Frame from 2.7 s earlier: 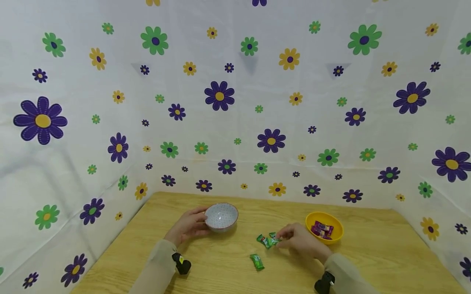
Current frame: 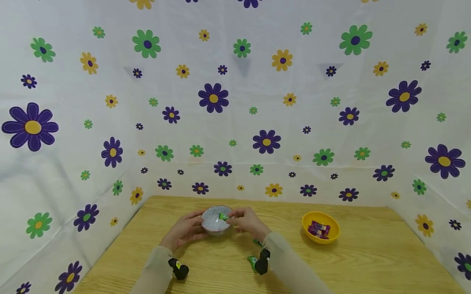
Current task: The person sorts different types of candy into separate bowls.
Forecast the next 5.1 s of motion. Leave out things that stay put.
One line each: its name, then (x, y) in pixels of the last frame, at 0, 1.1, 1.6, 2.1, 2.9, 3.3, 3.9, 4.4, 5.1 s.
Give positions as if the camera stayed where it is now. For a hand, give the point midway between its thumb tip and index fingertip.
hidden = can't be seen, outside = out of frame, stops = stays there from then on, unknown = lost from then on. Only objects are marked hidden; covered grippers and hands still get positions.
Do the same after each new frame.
green wrapped candy: (272, 239) (272, 239) (272, 239) (272, 239) (273, 240) (273, 240) (271, 238) (268, 232) (260, 228)
right hand: (220, 214) (234, 212) (248, 215) (258, 225) (261, 232) (262, 232) (262, 228) (259, 223) (252, 219)

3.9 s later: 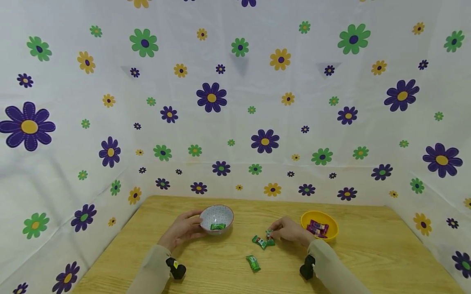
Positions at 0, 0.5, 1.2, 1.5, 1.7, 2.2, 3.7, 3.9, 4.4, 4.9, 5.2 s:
green wrapped candy: (269, 238) (266, 231) (259, 228) (252, 225) (247, 224) (234, 223) (217, 220) stops
right hand: (260, 228) (258, 222) (251, 219) (244, 217) (240, 215) (228, 213) (221, 209) (223, 210) (229, 212) (241, 215) (245, 221)

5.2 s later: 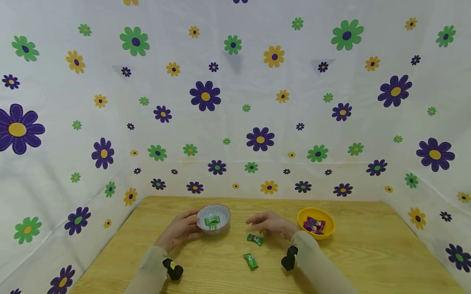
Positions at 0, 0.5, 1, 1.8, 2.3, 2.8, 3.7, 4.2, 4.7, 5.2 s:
green wrapped candy: (255, 239) (255, 239) (255, 239) (254, 241) (255, 240) (256, 241) (252, 233) (247, 228) (240, 226) (236, 224)
right hand: (241, 219) (244, 225) (244, 230) (244, 232) (245, 232) (245, 231) (244, 224) (240, 219) (232, 217) (229, 214)

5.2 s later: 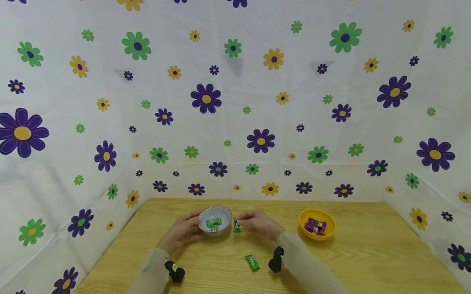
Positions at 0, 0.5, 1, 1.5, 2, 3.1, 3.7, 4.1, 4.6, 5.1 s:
green wrapped candy: (237, 225) (230, 223) (225, 219) (223, 219) (217, 225) stops
right hand: (230, 215) (224, 212) (220, 209) (218, 209) (221, 208) (240, 237) (241, 247) stops

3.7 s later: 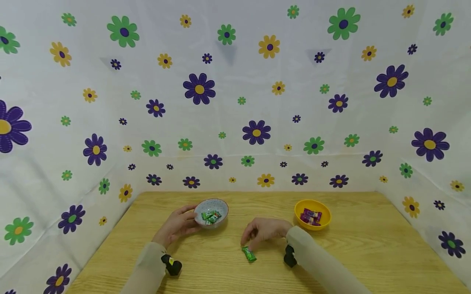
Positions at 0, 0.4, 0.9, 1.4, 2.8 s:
green wrapped candy: (249, 254) (248, 254) (248, 254) (247, 253) (238, 234)
right hand: (238, 240) (237, 241) (238, 243) (239, 242) (232, 225)

